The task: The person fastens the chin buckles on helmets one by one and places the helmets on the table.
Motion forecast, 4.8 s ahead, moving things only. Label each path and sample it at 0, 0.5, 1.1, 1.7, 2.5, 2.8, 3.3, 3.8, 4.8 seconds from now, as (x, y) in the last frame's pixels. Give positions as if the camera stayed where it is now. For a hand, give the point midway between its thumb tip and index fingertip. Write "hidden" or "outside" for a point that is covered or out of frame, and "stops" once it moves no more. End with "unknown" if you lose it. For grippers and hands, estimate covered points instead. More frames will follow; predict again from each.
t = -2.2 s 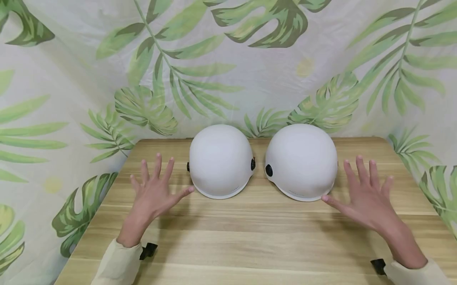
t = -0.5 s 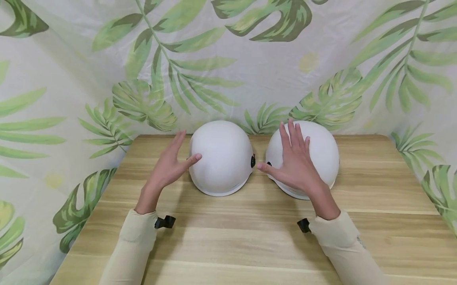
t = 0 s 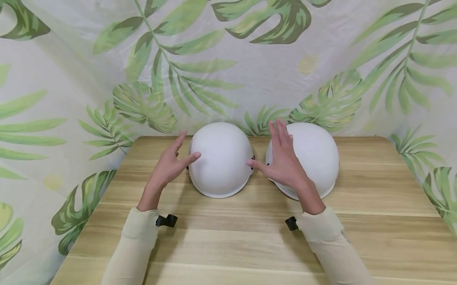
white helmet: (221, 160) (221, 160) (221, 160) (220, 160) (220, 160) (219, 159) (217, 157) (215, 156) (212, 153)
right hand: (251, 141) (239, 142) (238, 147) (236, 149) (235, 149) (234, 148) (232, 148) stops

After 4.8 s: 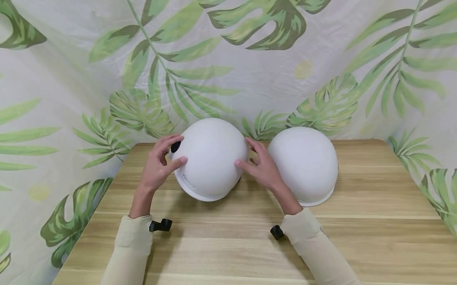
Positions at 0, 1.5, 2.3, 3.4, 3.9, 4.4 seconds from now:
left hand: (177, 149) (171, 140) (175, 140) (181, 141) (193, 147) (198, 148)

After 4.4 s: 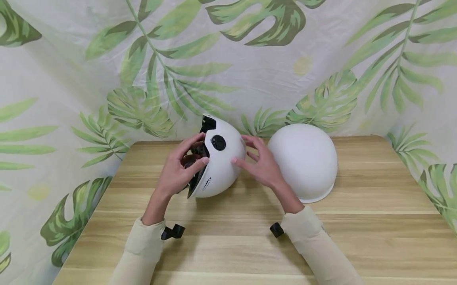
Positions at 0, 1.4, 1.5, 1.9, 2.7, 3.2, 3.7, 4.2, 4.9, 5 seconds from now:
left hand: (198, 146) (176, 150) (176, 151) (174, 151) (172, 155) (171, 154) (175, 154) (167, 148) (178, 142) (179, 142)
right hand: (229, 147) (244, 138) (245, 138) (245, 141) (245, 147) (245, 151) (248, 154) (218, 158) (181, 172) (181, 173)

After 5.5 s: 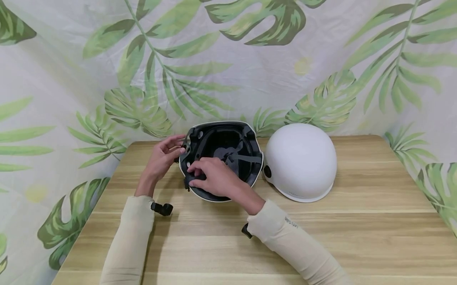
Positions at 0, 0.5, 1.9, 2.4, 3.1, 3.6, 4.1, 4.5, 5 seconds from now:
left hand: (178, 142) (168, 138) (196, 134) (197, 134) (204, 139) (207, 144) (210, 147) stops
right hand: (181, 177) (192, 172) (225, 137) (227, 143) (227, 146) (228, 152) (231, 151) (229, 150) (228, 149)

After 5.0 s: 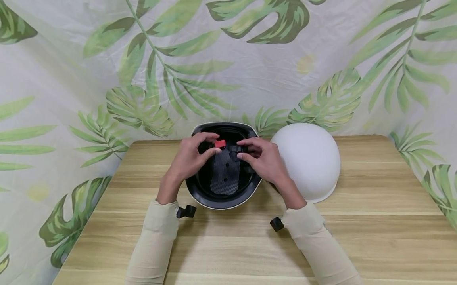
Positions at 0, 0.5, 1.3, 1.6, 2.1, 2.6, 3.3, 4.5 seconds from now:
left hand: (212, 146) (213, 149) (215, 149) (216, 150) (214, 150) (216, 151) (219, 152) (213, 154)

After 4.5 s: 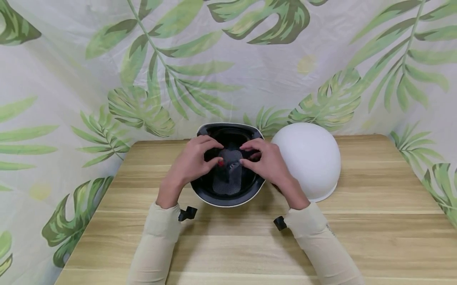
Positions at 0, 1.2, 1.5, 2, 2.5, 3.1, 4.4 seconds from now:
white helmet: (228, 165) (213, 156) stops
left hand: (214, 154) (177, 152) (174, 149) (171, 149) (171, 145) (167, 141) (172, 140)

